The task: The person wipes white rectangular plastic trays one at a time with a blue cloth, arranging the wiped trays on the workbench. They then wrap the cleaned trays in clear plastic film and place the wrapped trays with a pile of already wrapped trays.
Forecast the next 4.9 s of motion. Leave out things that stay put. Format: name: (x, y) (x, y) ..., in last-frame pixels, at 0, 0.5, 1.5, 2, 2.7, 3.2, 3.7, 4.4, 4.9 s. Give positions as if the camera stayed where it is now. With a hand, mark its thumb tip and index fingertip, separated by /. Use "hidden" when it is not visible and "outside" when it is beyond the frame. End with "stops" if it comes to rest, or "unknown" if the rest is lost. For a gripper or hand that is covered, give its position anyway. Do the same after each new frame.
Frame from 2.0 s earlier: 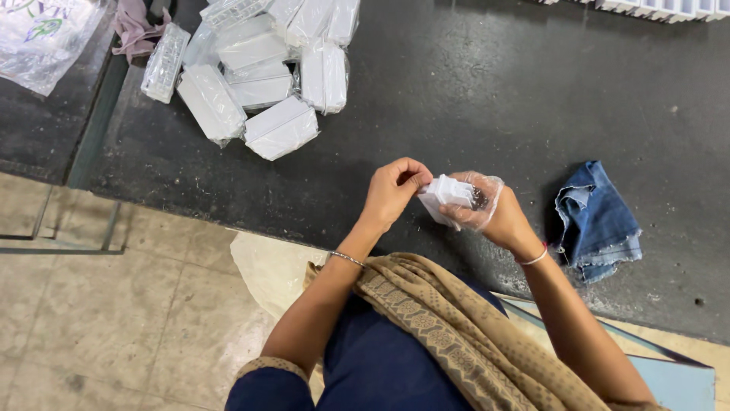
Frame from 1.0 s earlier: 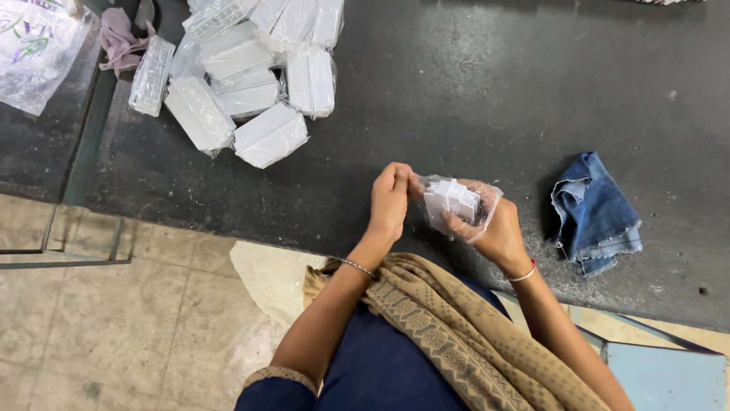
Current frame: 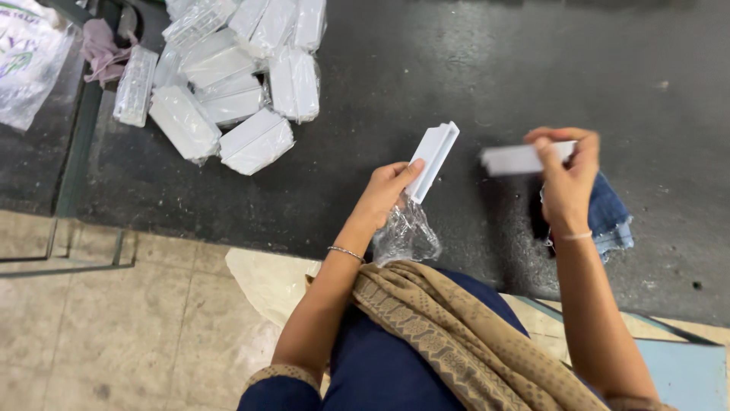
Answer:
white plastic tray: (525, 159) (499, 126) stops
white plastic tray: (432, 161) (428, 155) (543, 110) (534, 111) (521, 112) stops
clear plastic wrapper: (404, 234) (427, 242) (370, 275) hidden hidden hidden hidden hidden hidden
clear plastic wrapper: (255, 142) (255, 142) (255, 142) (255, 142) (255, 142) (253, 135) (304, 160) (418, 192) (430, 204)
white plastic tray: (251, 132) (251, 132) (251, 132) (251, 132) (251, 132) (248, 127) (305, 158) (418, 192) (429, 203)
white plastic tray: (261, 151) (261, 151) (261, 151) (261, 151) (261, 151) (257, 146) (303, 165) hidden hidden
left hand: (420, 163)/(426, 175) (415, 165)/(431, 179) (366, 281)/(365, 270) (266, 271)/(245, 274) (288, 276)/(285, 278) (282, 273)/(267, 264) (206, 290)/(191, 287) (437, 223)/(425, 169) (445, 225)/(432, 165)
right hand: (539, 145)/(554, 133) (486, 165)/(500, 146) (539, 122)/(550, 126) unknown

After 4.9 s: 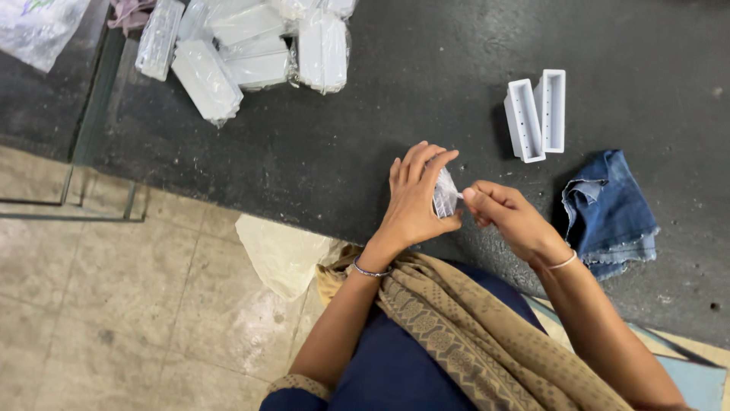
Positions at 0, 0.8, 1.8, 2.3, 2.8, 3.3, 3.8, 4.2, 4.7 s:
clear plastic wrapper: (445, 194) (439, 191) (435, 184) (433, 195) (434, 195) (427, 189) (421, 191) (429, 170) (425, 172)
white plastic tray: (444, 193) (437, 190) (436, 176) (435, 189) (433, 187) (418, 191) (424, 189) (429, 184) (422, 190)
left hand: (457, 217)/(452, 155) (451, 201)/(440, 170) (425, 190)/(419, 182) (417, 194)/(418, 175) (421, 156)/(428, 158) (418, 200)/(409, 187) (416, 194)/(412, 188) (394, 181)/(389, 181) (417, 184)/(405, 183)
right hand: (468, 192)/(474, 214) (467, 193)/(467, 198) (448, 197)/(448, 190) (450, 218)/(453, 191) (462, 208)/(457, 189) (437, 185)/(439, 175) (434, 197)/(436, 185) (463, 173)/(462, 172) (433, 211)/(431, 187)

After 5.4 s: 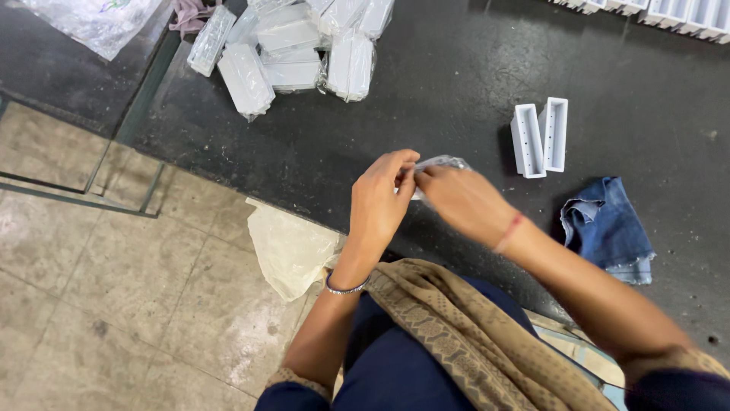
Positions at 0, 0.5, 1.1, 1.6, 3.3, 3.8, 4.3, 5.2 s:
clear plastic wrapper: (439, 169) (453, 191) (407, 154) (450, 175) (340, 203) hidden hidden hidden
white plastic tray: (422, 183) (429, 186) (629, 143) (585, 129) stops
white plastic tray: hidden (428, 208) (381, 176) (420, 191) hidden hidden (612, 125) (612, 130)
clear plastic wrapper: (350, 65) (350, 65) (350, 65) (350, 65) (350, 65) (350, 65) (350, 65) (376, 99)
white plastic tray: (360, 66) (360, 66) (360, 66) (360, 66) (360, 66) (360, 66) (360, 66) (387, 96)
white plastic tray: (340, 64) (340, 64) (340, 64) (340, 64) (340, 64) (340, 64) (340, 64) (366, 102)
left hand: (410, 169)/(412, 153) (413, 199)/(408, 169) (364, 159)/(368, 156) (392, 169)/(406, 166) (335, 224)/(338, 205) (331, 219)/(338, 212) (362, 206)/(366, 200) (357, 227)/(356, 214)
right hand: (432, 195)/(424, 184) (433, 197)/(434, 171) (646, 140)/(681, 134) (590, 148)/(593, 148) unknown

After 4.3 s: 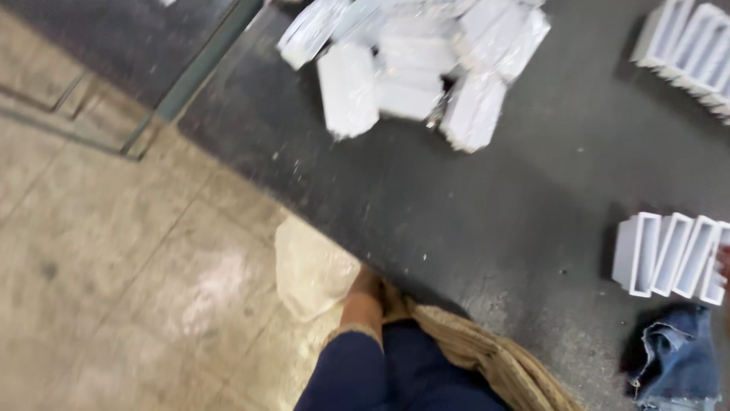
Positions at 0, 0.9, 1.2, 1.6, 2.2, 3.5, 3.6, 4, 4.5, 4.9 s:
clear plastic wrapper: (473, 111) (491, 162) (525, 257) (510, 253) (563, 300) (584, 325) (585, 323) (591, 322) (600, 312) (598, 319)
white plastic tray: (485, 114) (503, 161) (536, 252) (519, 244) (562, 292) (578, 325) (577, 322) (580, 320) (588, 309) (589, 318)
white plastic tray: (462, 106) (479, 162) (514, 260) (501, 260) (559, 310) hidden hidden hidden hidden hidden
left hand: (401, 234)/(405, 228) (393, 257)/(393, 241) (300, 258)/(296, 247) (448, 237)/(432, 213) (559, 302)/(555, 273) (603, 359)/(621, 326) (592, 349)/(616, 324) (593, 338)/(617, 324) (607, 329)/(623, 310) (604, 333)/(627, 318)
right hand: (682, 268)/(686, 258) (459, 211)/(466, 185) (504, 297)/(522, 268) (497, 283)/(550, 232) (560, 312)/(576, 281) (587, 333)/(573, 333) (593, 334)/(583, 341) (606, 330)/(600, 338) (621, 313)/(613, 323) (619, 305)/(609, 316)

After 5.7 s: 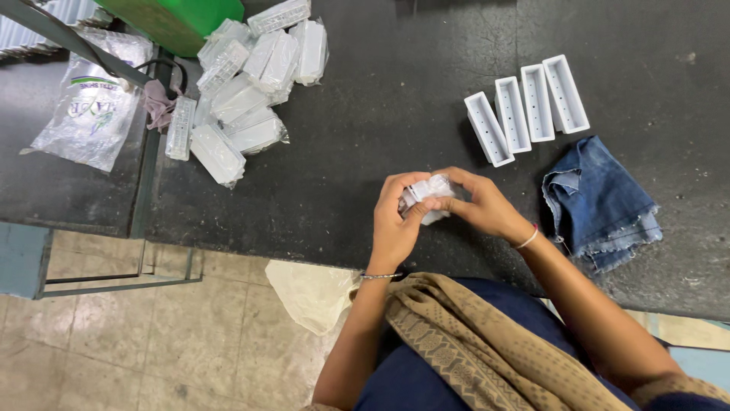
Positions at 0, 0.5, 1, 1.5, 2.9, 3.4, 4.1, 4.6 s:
clear plastic wrapper: (428, 196) (430, 209) (433, 210) (421, 214) (412, 209) (411, 209) (420, 203) (450, 199)
white plastic tray: (429, 190) (431, 201) (433, 204) (419, 207) (414, 203) (410, 205) (420, 199) (447, 198)
white plastic tray: (431, 211) (429, 219) (432, 222) (420, 225) (412, 222) (412, 221) (419, 214) (450, 213)
left hand: (435, 198)/(427, 176) (410, 190)/(409, 189) (404, 185)/(404, 192) (396, 191)/(399, 195) (394, 202)/(391, 196) (396, 205)/(398, 193) (382, 181)/(383, 180) (438, 198)/(435, 191)
right hand: (430, 204)/(427, 179) (432, 214)/(431, 189) (431, 217)/(427, 190) (429, 234)/(419, 185) (421, 233)/(411, 184) (421, 231)/(413, 182) (427, 225)/(427, 176) (455, 206)/(458, 181)

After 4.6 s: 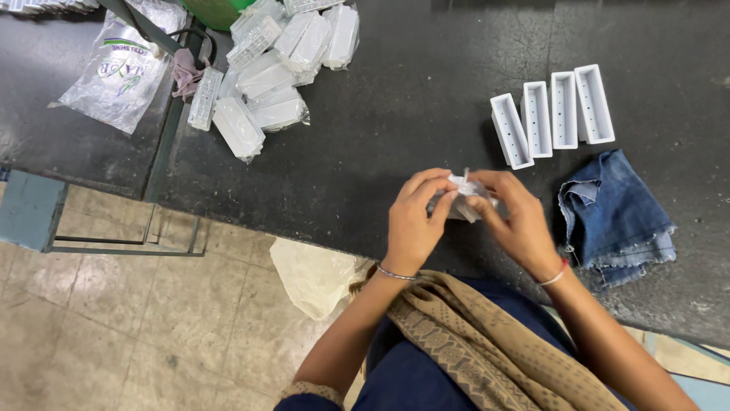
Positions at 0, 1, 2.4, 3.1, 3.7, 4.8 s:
clear plastic wrapper: (464, 195) (487, 196) (482, 229) (430, 179) (455, 195) (436, 225)
white plastic tray: (464, 188) (468, 196) (489, 226) (645, 96) (634, 87) (634, 87)
white plastic tray: (462, 209) (456, 204) (481, 244) (420, 194) (447, 203) (488, 203)
left hand: (452, 192)/(450, 184) (471, 216)/(456, 176) (468, 226)/(494, 217) (407, 183)/(409, 166) (430, 192)/(438, 172) (429, 201)/(432, 196)
right hand: (468, 202)/(474, 179) (527, 185)/(524, 186) (495, 239)/(489, 223) (647, 122)/(653, 116) (482, 195)/(476, 182) (515, 210)/(518, 189)

